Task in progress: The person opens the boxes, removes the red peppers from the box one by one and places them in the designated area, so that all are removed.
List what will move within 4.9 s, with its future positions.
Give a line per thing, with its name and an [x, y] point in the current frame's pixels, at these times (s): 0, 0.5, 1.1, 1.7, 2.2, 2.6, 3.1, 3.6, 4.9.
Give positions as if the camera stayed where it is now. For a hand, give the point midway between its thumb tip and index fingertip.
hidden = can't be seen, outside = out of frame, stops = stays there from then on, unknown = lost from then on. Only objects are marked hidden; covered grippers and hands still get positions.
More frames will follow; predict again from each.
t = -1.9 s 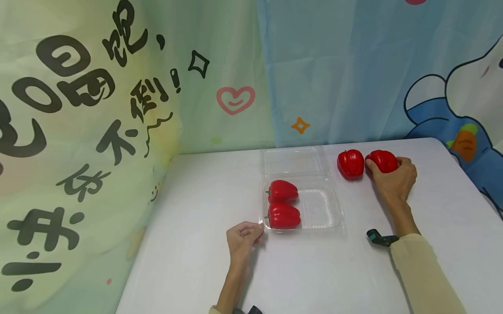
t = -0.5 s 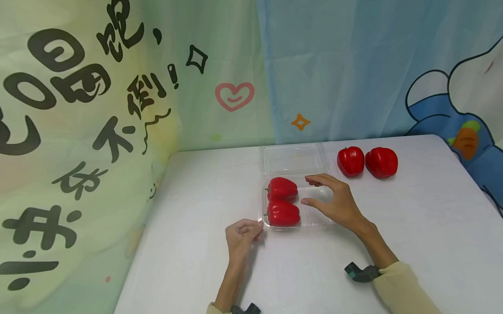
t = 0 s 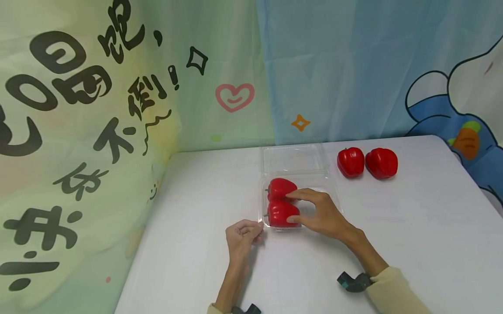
red bell pepper: [283, 214] [283, 214] [283, 214] [283, 214] [283, 214] [283, 214] [284, 212] [289, 209] [336, 188]
right hand: [293, 206] [288, 213] [287, 213] [287, 212] [287, 211] [287, 212] [287, 210] [292, 205] [343, 184]

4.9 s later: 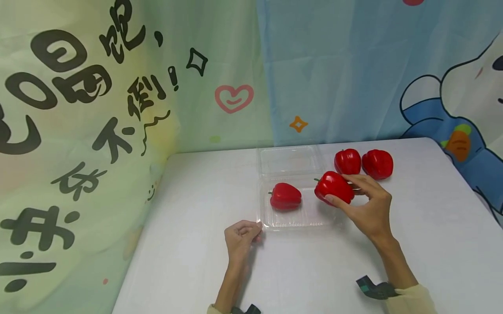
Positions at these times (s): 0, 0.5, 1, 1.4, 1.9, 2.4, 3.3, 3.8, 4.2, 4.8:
red bell pepper: [334, 188] [348, 187] [356, 192] [357, 194] stops
right hand: [341, 184] [355, 181] [363, 185] [364, 188] [363, 190] [359, 192] [363, 189] [329, 184] [306, 194] [297, 194]

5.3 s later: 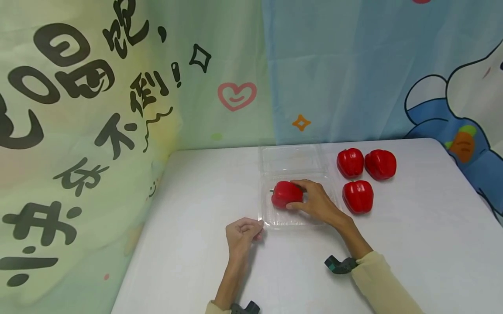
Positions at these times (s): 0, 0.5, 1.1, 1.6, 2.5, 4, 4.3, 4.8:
red bell pepper: [287, 194] [286, 196] [294, 191] [302, 189] [321, 187] [370, 185] [383, 187] [397, 192]
right hand: [295, 193] [294, 195] [300, 190] [308, 188] [328, 186] [378, 183] [390, 184] [404, 188]

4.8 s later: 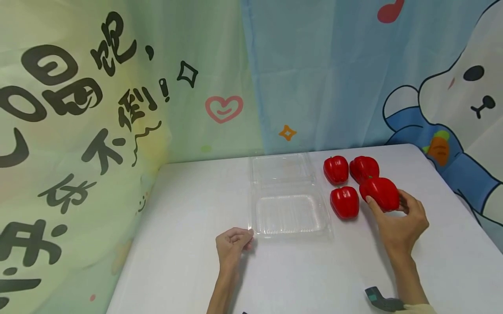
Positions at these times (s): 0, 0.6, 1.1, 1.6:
red bell pepper: [380, 194] [383, 202] stops
right hand: [386, 190] [391, 199] [389, 201] [386, 201]

